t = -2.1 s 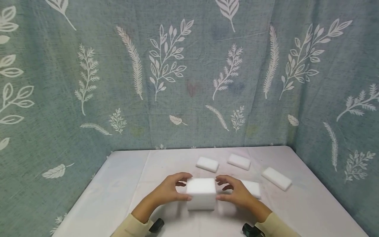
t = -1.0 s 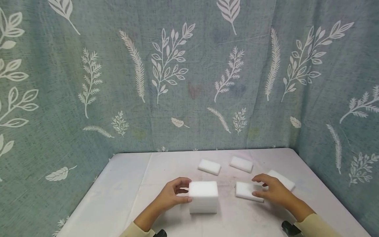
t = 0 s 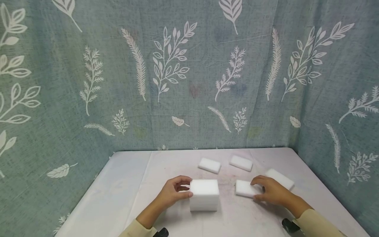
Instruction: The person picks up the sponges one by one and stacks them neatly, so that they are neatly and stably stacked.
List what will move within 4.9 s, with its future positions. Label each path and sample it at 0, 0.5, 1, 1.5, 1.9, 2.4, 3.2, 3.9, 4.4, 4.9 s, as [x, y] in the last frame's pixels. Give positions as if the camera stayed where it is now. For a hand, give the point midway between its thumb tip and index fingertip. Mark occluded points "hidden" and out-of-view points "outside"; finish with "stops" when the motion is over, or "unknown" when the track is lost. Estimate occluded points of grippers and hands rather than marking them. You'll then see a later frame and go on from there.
white rectangular sponge: [249, 189] [246, 183] [240, 178] [232, 175] [227, 176] [219, 178] [208, 183] [205, 184] stops
right hand: [243, 191] [240, 184] [234, 180] [227, 176] [222, 177] [214, 180] [204, 184] [200, 185] stops

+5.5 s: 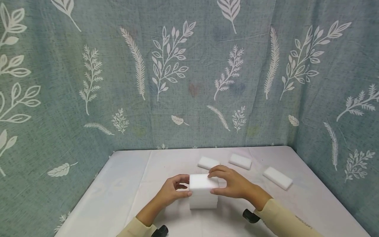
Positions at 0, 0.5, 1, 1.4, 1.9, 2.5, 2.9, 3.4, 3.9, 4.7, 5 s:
white rectangular sponge: [278, 178] [278, 178] [278, 178] [278, 178] [278, 178] [278, 178] [278, 178] [275, 177] [274, 175] [260, 166] [252, 164]
right hand: [202, 184] [208, 183] [225, 181] [238, 180] [253, 179] [265, 177] [269, 177] [270, 180] [269, 177] [254, 170] [246, 168]

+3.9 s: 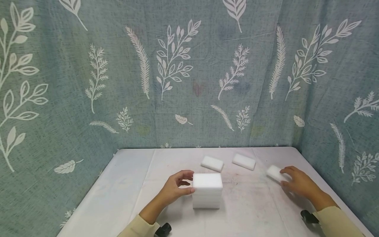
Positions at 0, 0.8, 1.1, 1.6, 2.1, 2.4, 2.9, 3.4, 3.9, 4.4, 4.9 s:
white rectangular sponge: [280, 176] [265, 167] [257, 165] [245, 165] [236, 166] [230, 166] [222, 169] [214, 174] [209, 177] stops
right hand: [273, 178] [258, 170] [250, 168] [239, 168] [230, 167] [225, 168] [217, 172] [210, 176] [205, 179] [204, 180] unknown

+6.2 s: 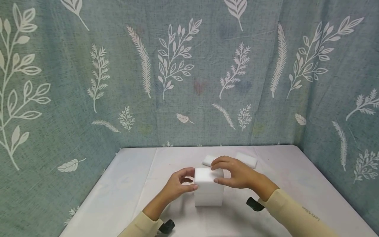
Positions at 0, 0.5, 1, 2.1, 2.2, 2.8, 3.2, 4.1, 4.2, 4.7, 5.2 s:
white rectangular sponge: [209, 160] [209, 160] [209, 160] [213, 161] [213, 161] [213, 161] [215, 162] [219, 160] [219, 159] stops
right hand: [206, 175] [209, 162] [212, 161] [211, 163] [211, 163] [211, 164] [213, 164] [216, 163] [217, 163] [218, 163] [220, 162]

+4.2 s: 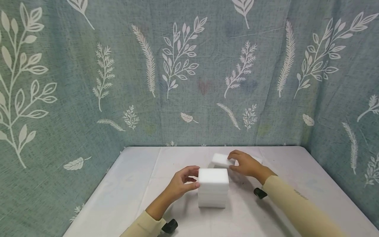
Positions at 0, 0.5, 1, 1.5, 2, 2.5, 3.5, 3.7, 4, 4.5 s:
white rectangular sponge: [223, 161] [224, 160] [225, 159] [226, 155] [225, 157] [221, 162] [214, 171] stops
right hand: [221, 163] [222, 164] [224, 163] [226, 160] [225, 162] [222, 166] [216, 174] stops

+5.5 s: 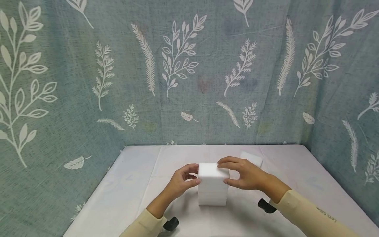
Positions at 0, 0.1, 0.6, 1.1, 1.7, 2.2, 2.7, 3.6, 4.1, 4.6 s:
right hand: [214, 174] [214, 174] [218, 172] [228, 171] [239, 167] [245, 164] stops

